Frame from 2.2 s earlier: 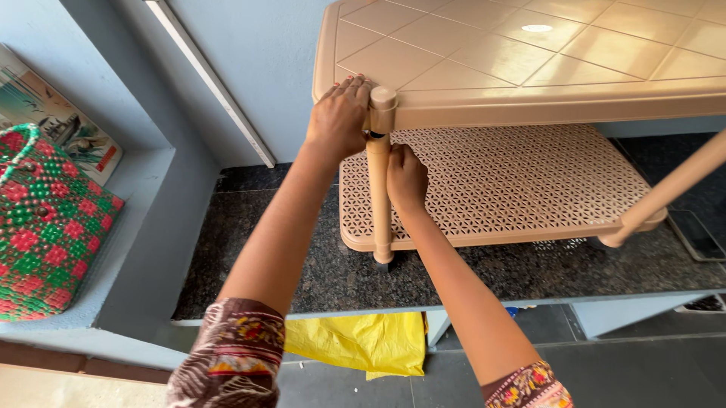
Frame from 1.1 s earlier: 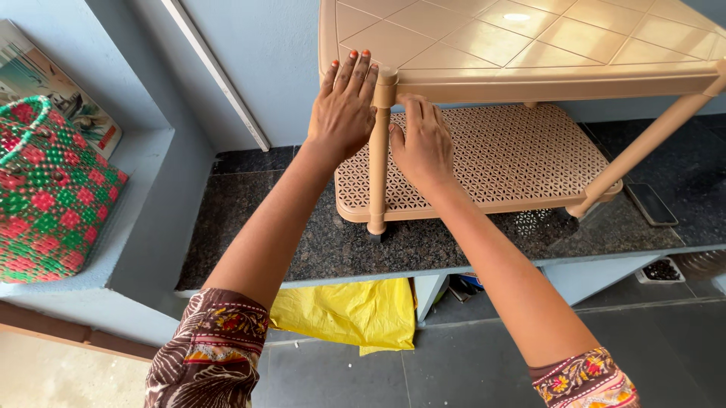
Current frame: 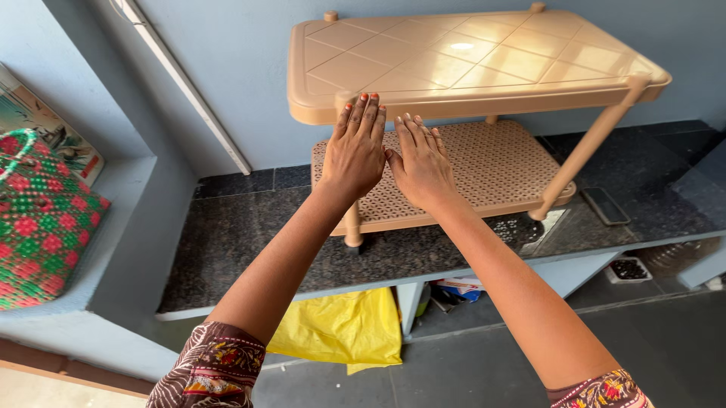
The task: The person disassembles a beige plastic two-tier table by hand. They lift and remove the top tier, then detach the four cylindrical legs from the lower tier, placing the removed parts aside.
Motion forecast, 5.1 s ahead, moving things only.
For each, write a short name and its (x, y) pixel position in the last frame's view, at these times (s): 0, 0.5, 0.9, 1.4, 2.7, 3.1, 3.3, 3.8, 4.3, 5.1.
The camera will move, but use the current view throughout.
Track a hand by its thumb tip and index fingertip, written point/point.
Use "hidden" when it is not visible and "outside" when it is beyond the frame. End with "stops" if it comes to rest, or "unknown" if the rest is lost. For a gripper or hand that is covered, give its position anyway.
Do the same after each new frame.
left hand: (386, 145)/(377, 104) (457, 147)/(446, 110) (479, 145)/(470, 109) (485, 125)/(480, 90) (585, 105)/(581, 73) (600, 108)/(592, 77) (604, 108)/(597, 77) (601, 98)/(623, 62) (613, 90)/(643, 52) (613, 83)/(629, 61)
right hand: (389, 151)/(400, 118) (460, 151)/(467, 120) (480, 148)/(486, 117) (487, 129)/(493, 98) (586, 110)/(586, 80) (603, 112)/(600, 84) (611, 108)/(609, 86) (639, 100)/(625, 102) (634, 97)/(608, 96) (637, 93)/(602, 91)

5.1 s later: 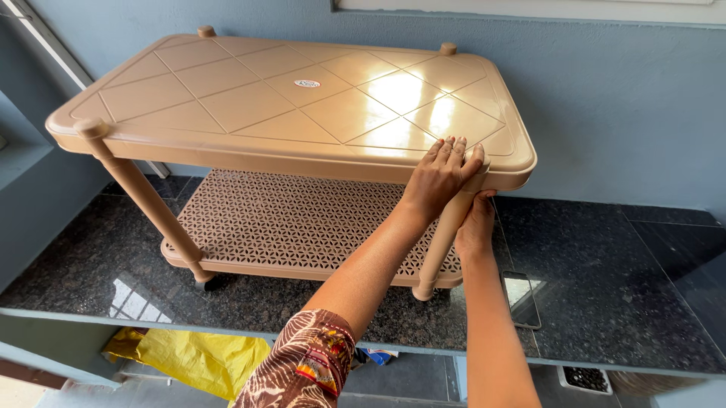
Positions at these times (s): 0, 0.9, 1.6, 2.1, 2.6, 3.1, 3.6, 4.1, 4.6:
beige plastic tabletop with diamond pattern: (306, 91) (305, 79) (298, 87) (298, 89) (317, 89) (332, 93) (327, 90) (331, 85) (332, 86)
left hand: (462, 168)/(475, 144) (482, 132)/(486, 110) (458, 147)/(460, 115) (376, 147)/(382, 129) (309, 146)/(314, 124) (293, 152)/(299, 128) (285, 139)/(288, 116) (281, 130)/(285, 107) (276, 132)/(282, 107)
right hand: (493, 186)/(471, 171) (498, 181)/(465, 178) (450, 178)/(479, 138) (400, 156)/(400, 137) (326, 146)/(322, 126) (305, 143)/(301, 128) (301, 125)/(299, 115) (317, 126)/(306, 103) (318, 153)/(343, 152)

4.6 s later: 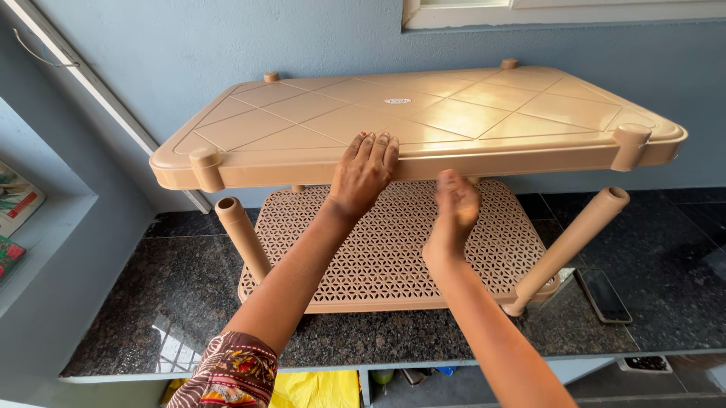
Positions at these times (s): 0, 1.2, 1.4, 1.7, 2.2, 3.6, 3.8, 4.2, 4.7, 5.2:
beige plastic tabletop with diamond pattern: (398, 109) (389, 81) (387, 78) (389, 77) (390, 90) hidden hidden (396, 80) (401, 89) (380, 79)
left hand: (381, 161)/(390, 135) (354, 112)/(361, 107) (341, 94)/(351, 89) (336, 95)/(346, 89) (340, 104)/(350, 94) unknown
right hand: (443, 178)/(451, 174) (458, 92)/(458, 87) (456, 81)/(446, 72) (458, 134)/(471, 109) (497, 146)/(492, 138) (475, 91)/(505, 71) (481, 89)/(509, 71) (485, 88)/(509, 71) (437, 145)/(462, 115) (373, 166)/(370, 136)

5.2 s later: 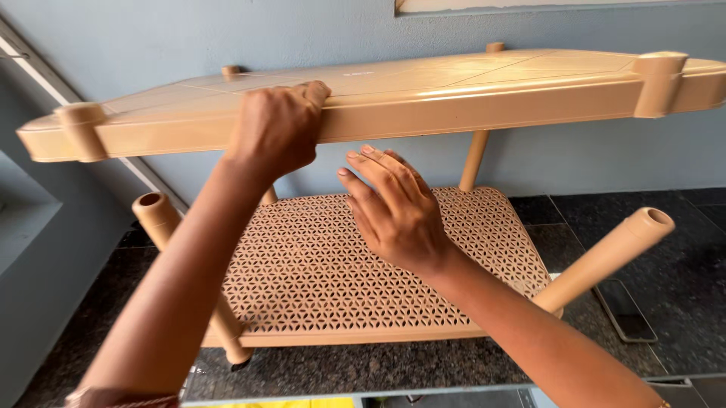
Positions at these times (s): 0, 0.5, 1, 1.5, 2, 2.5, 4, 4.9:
beige plastic tabletop with diamond pattern: (365, 88) (345, 90) (318, 96) (292, 108) (205, 107) (127, 112) (46, 83) (129, 84)
left hand: (299, 114)/(309, 100) (302, 134)/(313, 111) (152, 179)/(114, 121) (161, 196)/(128, 127) (126, 160)/(98, 104) (97, 180)/(63, 139) (251, 116)/(271, 116) (239, 113)/(258, 111)
right hand: (354, 193)/(348, 159) (345, 119)/(339, 103) (373, 143)/(350, 113) (340, 177)/(331, 131) (161, 177)/(130, 142) (151, 189)/(104, 126) (33, 215)/(32, 167) (77, 247)/(83, 170)

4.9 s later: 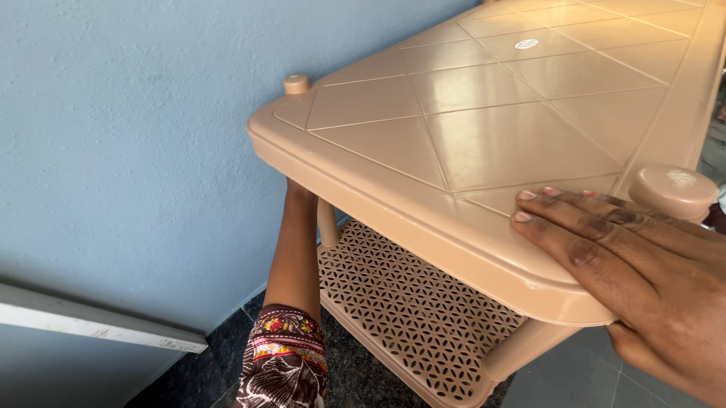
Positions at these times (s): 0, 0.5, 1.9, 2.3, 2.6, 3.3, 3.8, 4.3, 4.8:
beige plastic tabletop with diamond pattern: (522, 57) (521, 50) (513, 67) (521, 69) (531, 71) (533, 87) (527, 90) (553, 72) (591, 93)
left hand: (307, 120)/(315, 111) (310, 123)/(320, 110) (325, 145)/(333, 137) (341, 155)/(341, 144) (347, 158)/(342, 148) (348, 131)/(339, 126) (351, 129)/(323, 126) (469, 257)/(529, 181) (546, 191)/(588, 136)
right hand: (621, 295)/(534, 209) (605, 273)/(526, 187) (602, 276)/(599, 251) (637, 317)/(595, 253) (635, 329)/(579, 252) (603, 327)/(554, 278) (600, 323)/(554, 271) (614, 256)/(572, 194) (586, 206)/(639, 154)

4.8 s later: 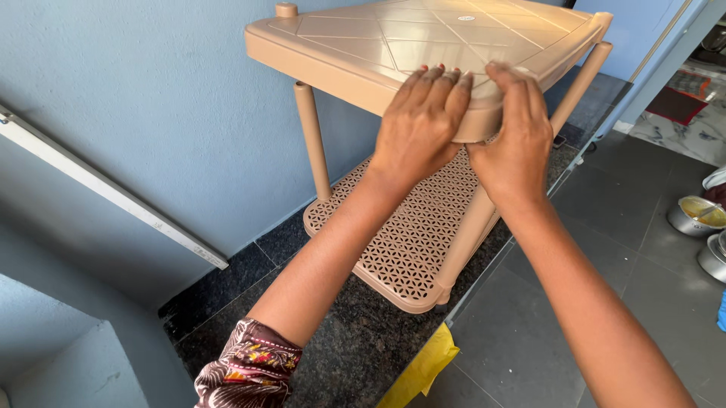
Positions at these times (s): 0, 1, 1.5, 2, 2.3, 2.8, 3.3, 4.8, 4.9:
beige plastic tabletop with diamond pattern: (463, 29) outside outside outside outside outside outside outside outside
left hand: (448, 113)/(464, 62) (405, 100)/(418, 37) (506, 31)/outside outside outside outside outside outside outside
right hand: (472, 120)/(490, 69) (521, 17)/(527, 9) outside outside outside outside outside outside outside

